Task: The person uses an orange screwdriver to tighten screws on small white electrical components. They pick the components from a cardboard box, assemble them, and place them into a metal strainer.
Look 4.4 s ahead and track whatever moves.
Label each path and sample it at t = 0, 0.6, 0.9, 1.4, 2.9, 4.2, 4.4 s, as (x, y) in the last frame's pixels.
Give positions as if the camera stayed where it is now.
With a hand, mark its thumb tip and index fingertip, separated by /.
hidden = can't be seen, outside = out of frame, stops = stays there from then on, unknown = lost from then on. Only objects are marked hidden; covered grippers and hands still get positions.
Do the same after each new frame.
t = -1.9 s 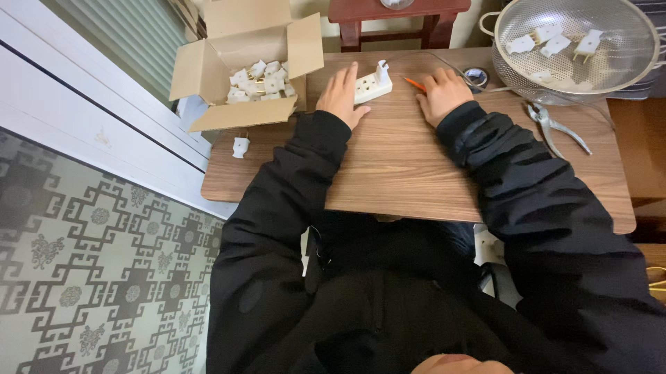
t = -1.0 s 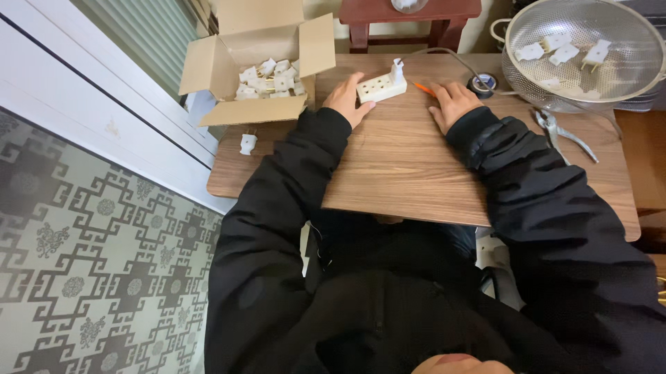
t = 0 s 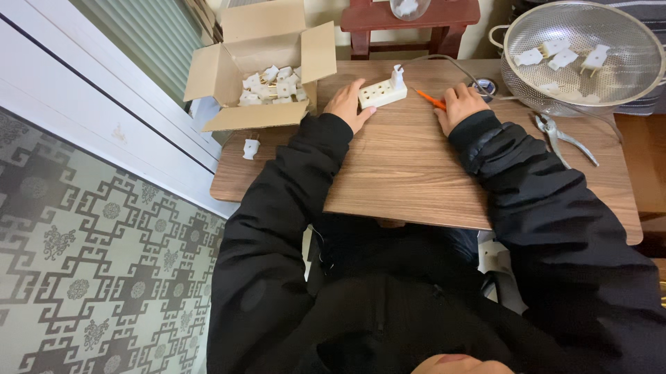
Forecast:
left hand: (383, 105)/(370, 71) (383, 104)/(370, 70) (387, 98)/(376, 63) (409, 129)/(401, 127) (417, 134)/(413, 120) stops
right hand: (430, 111)/(443, 95) (430, 110)/(441, 93) (417, 108)/(426, 100) (405, 130)/(412, 120) (402, 129)/(407, 118) stops

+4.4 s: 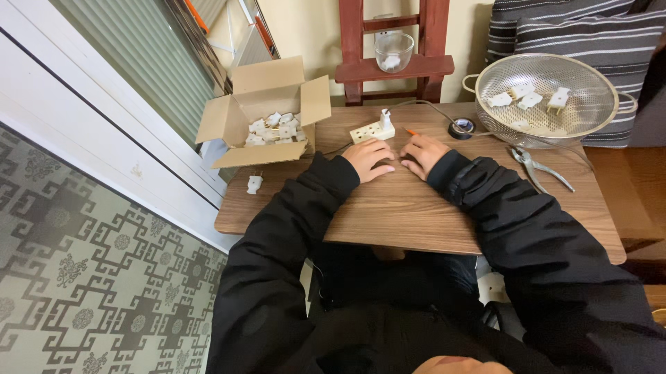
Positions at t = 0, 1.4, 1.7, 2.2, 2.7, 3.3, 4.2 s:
left hand: (406, 170)/(402, 158) (411, 186)/(413, 151) (410, 185)/(413, 151) (409, 178)/(409, 154) (408, 173)/(402, 159) (407, 167)/(406, 156) (406, 157)/(392, 162)
right hand: (393, 164)/(396, 154) (393, 163)/(394, 152) (394, 163)/(395, 152) (393, 161)/(396, 150) (393, 163)/(397, 152) (394, 159)/(401, 155) (400, 146)/(405, 148)

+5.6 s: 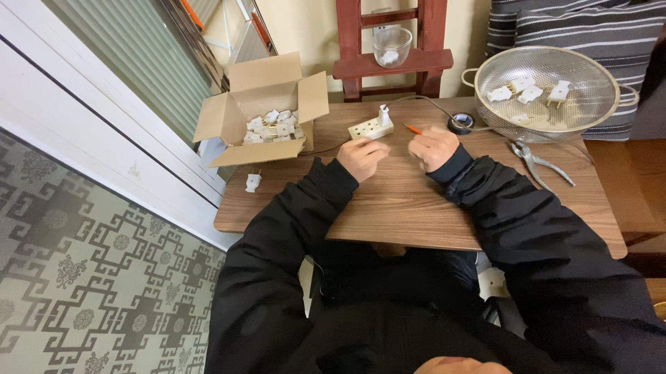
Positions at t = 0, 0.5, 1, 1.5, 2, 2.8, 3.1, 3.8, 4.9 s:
cream power strip: (371, 129) (371, 129) (371, 129) (371, 129) (371, 129) (369, 132) (371, 133) (371, 132) (341, 129)
left hand: (387, 148)/(396, 153) (395, 158)/(384, 168) (368, 130)/(376, 122) (354, 116)/(351, 82) (388, 137)/(364, 93) (387, 137)/(375, 120) (388, 139)/(376, 121) (387, 140)/(376, 122) (392, 118)/(388, 107)
right hand: (412, 147)/(415, 155) (409, 158)/(413, 164) (406, 154)/(409, 160) (411, 139)/(391, 123) (392, 136)/(385, 124) (373, 121)/(363, 97) (377, 118)/(363, 97) (380, 115)/(367, 97) (394, 142)/(388, 94)

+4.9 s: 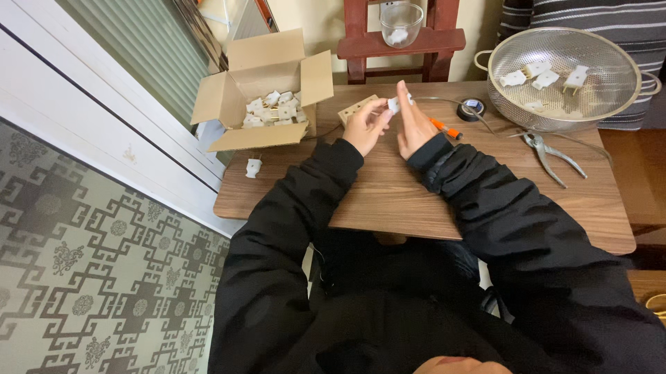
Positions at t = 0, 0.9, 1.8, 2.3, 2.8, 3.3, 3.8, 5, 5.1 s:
white plug with cord: (395, 104) (389, 106) (401, 109) (384, 102) (379, 96) (385, 97) stops
orange screwdriver: (443, 128) hidden hidden (427, 120) (432, 77) (414, 104) (417, 105) (415, 102) (416, 95)
left hand: (401, 103)/(396, 92) (388, 94)/(387, 79) (419, 109)/(412, 80) (396, 97)/(387, 72) (388, 90)/(379, 69) (398, 93)/(390, 69) (399, 96)/(392, 73) stops
right hand: (401, 128)/(397, 78) (408, 113)/(411, 97) (408, 104)/(411, 102) (428, 121)/(439, 119) (446, 85)/(449, 80) (422, 106)/(424, 100) (424, 106)/(422, 104) (430, 106)/(430, 100) (434, 102)/(433, 95)

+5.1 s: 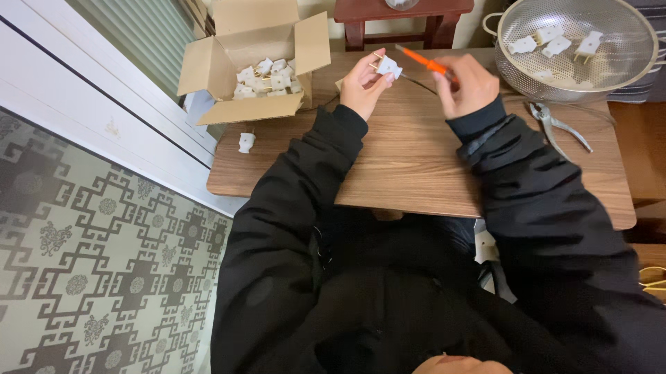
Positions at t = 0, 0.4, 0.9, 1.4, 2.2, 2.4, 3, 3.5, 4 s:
orange screwdriver: (423, 60) (436, 7) (431, 76) (424, 67) (421, 86) stops
left hand: (402, 66)/(392, 35) (400, 69)/(392, 41) (403, 70)/(388, 31) (409, 70)/(397, 29) (409, 70)/(396, 26) (409, 72)/(396, 25) stops
right hand: (438, 70)/(436, 63) (446, 15)/(447, 5) (435, 84)/(437, 75) (430, 71)/(433, 70) (424, 83)/(433, 90) (424, 86)/(431, 89) (416, 84)/(424, 84) (424, 82)/(433, 86) (414, 79)/(427, 80)

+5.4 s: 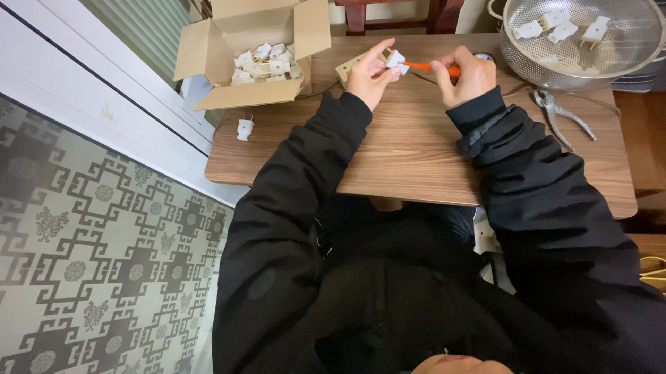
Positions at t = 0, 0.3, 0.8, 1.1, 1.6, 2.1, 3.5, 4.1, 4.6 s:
right hand: (430, 56)/(439, 65) (430, 58)/(440, 65) (425, 63)/(438, 70) (427, 67)/(439, 72) (423, 70)/(431, 73) (427, 66)/(440, 66) (431, 75)/(441, 57) (429, 70)/(442, 64) (433, 64)/(442, 67)

